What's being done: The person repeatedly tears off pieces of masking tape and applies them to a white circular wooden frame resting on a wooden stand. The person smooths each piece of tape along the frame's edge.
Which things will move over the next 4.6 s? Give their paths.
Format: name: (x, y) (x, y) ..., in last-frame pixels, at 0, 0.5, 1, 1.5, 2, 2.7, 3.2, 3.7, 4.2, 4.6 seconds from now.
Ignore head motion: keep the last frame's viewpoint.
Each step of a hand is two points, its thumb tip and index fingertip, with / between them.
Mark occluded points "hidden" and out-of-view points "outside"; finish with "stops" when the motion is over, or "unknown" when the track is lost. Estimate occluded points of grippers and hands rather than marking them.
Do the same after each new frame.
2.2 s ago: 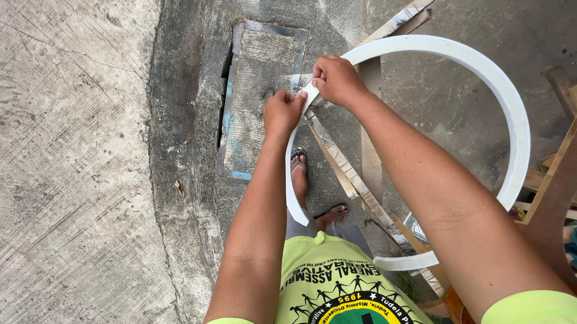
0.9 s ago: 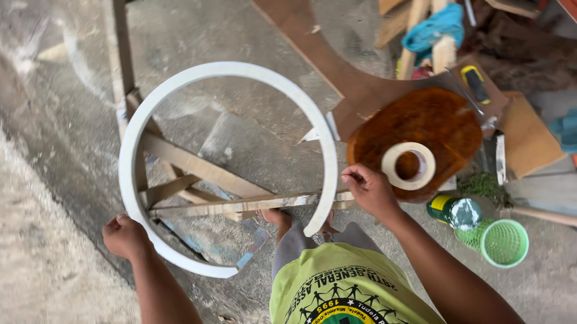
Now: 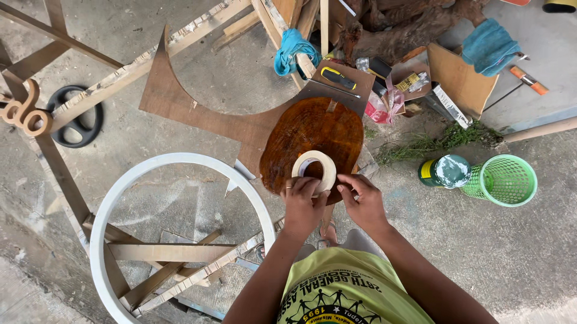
roll of masking tape: (314, 171) (305, 175) (302, 179) (304, 181) (301, 179) (300, 184) (302, 180) (300, 178) (299, 181) (299, 183)
left hand: (327, 193)/(319, 184) (325, 191)/(314, 183) (322, 196)/(311, 187) (321, 191)/(311, 186) (322, 192)/(309, 186) (323, 187)/(306, 184) (323, 193)/(312, 179) (325, 192)/(315, 181) stops
right hand: (341, 184)/(339, 176) (328, 180)/(326, 174) (329, 181)/(331, 179) (336, 175)/(330, 166) (322, 176)/(320, 174) (333, 176)/(335, 175) (327, 183)/(337, 179) (326, 183)/(323, 181) (327, 184)/(323, 182) (329, 187)/(327, 186)

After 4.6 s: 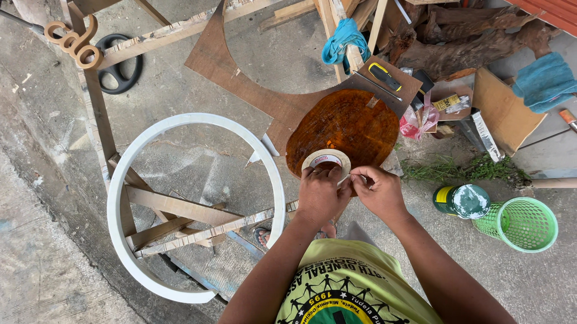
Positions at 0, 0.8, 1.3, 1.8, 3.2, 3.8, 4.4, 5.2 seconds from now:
small piece of masking tape: hidden hidden hidden (369, 165) (178, 252) (147, 267) (133, 266) (135, 261)
left hand: (347, 181)/(339, 171) (342, 181)/(336, 170) (345, 181)/(337, 168) (347, 174)/(336, 161) (172, 259)/(177, 261) (147, 273)/(150, 272) (134, 272)/(139, 270) (128, 268)/(134, 269)
right hand: (355, 178)/(353, 176) (349, 176)/(345, 172) (351, 177)/(350, 171) (366, 169)/(366, 161) (186, 247)/(178, 247) (144, 248)/(122, 248) (131, 259)/(132, 261) (136, 253)/(138, 253)

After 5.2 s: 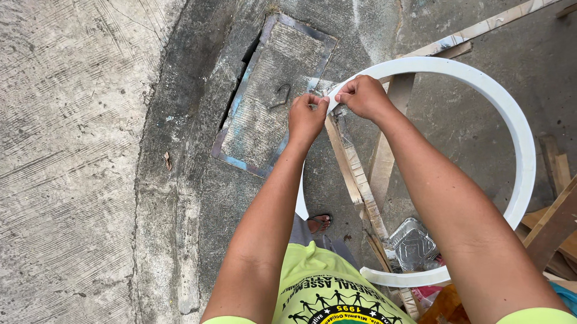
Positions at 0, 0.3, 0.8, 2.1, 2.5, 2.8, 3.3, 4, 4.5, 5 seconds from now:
right hand: (339, 100)/(338, 99) (339, 99)/(339, 99) (338, 103)/(339, 103) (338, 100)/(340, 101) (341, 99)/(346, 94) (354, 87)/(362, 88) (344, 97)/(356, 93) (338, 100)/(352, 96) (361, 110)/(364, 113) (391, 162)/(391, 162)

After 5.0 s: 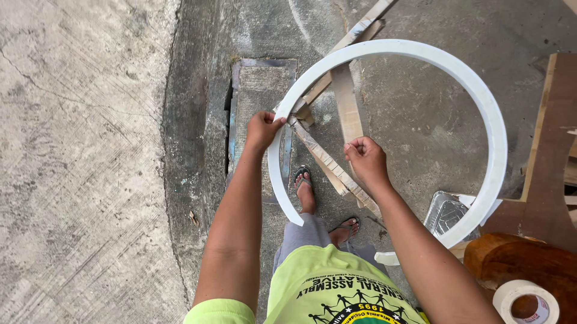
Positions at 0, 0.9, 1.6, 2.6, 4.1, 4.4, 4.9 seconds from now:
left hand: (286, 121)/(276, 121) (276, 106)/(273, 119) (274, 124)/(274, 115) (277, 132)/(276, 117) (277, 124)/(277, 128) (276, 124)/(276, 129) (276, 126)/(274, 133)
right hand: (348, 147)/(350, 147) (385, 175)/(387, 174) (342, 152)/(340, 149) (277, 115)/(282, 115) (281, 111)/(282, 115) stops

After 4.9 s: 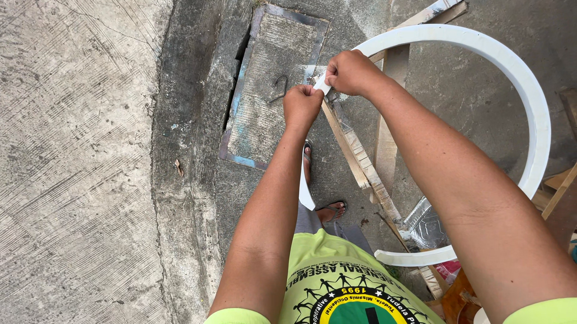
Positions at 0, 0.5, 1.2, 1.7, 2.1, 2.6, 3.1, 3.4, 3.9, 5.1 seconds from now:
white circular wooden frame: (448, 34) (448, 34) (448, 34) (448, 34) (448, 34) (448, 34) (448, 34) (448, 34) (448, 34) (460, 34)
left hand: (317, 94)/(314, 102) (317, 95)/(314, 101) (317, 94)/(318, 99) (318, 95)/(318, 100) (319, 97)/(317, 101) (317, 96)/(311, 98) (321, 87)/(317, 91) (319, 86)/(316, 90) (316, 86)/(313, 90) (314, 95)/(315, 81)
right hand: (329, 80)/(329, 84) (329, 83)/(330, 86) (327, 86)/(330, 85) (328, 87)/(332, 87) (328, 87)/(331, 88) (327, 88)/(333, 68) (333, 85)/(340, 79) (336, 76)/(342, 77) (347, 84)/(343, 81) (326, 90)/(325, 94)

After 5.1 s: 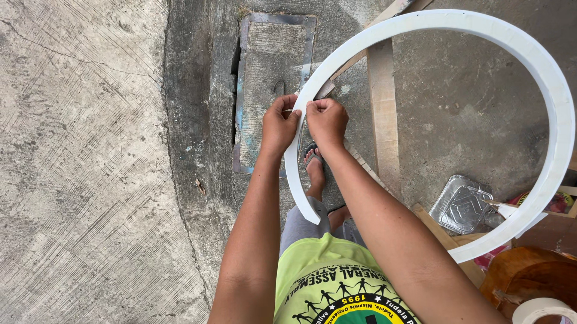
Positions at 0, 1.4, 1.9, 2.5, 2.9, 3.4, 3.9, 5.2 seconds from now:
left hand: (299, 111)/(297, 97) (304, 89)/(303, 89) (295, 87)/(295, 89) (305, 93)/(303, 96) stops
right hand: (310, 104)/(311, 107) (316, 95)/(313, 94) (326, 105)/(324, 104) (321, 105)/(320, 102) (318, 105)/(316, 103) (316, 103)/(313, 101) (316, 103)/(314, 101) (312, 97)/(314, 99)

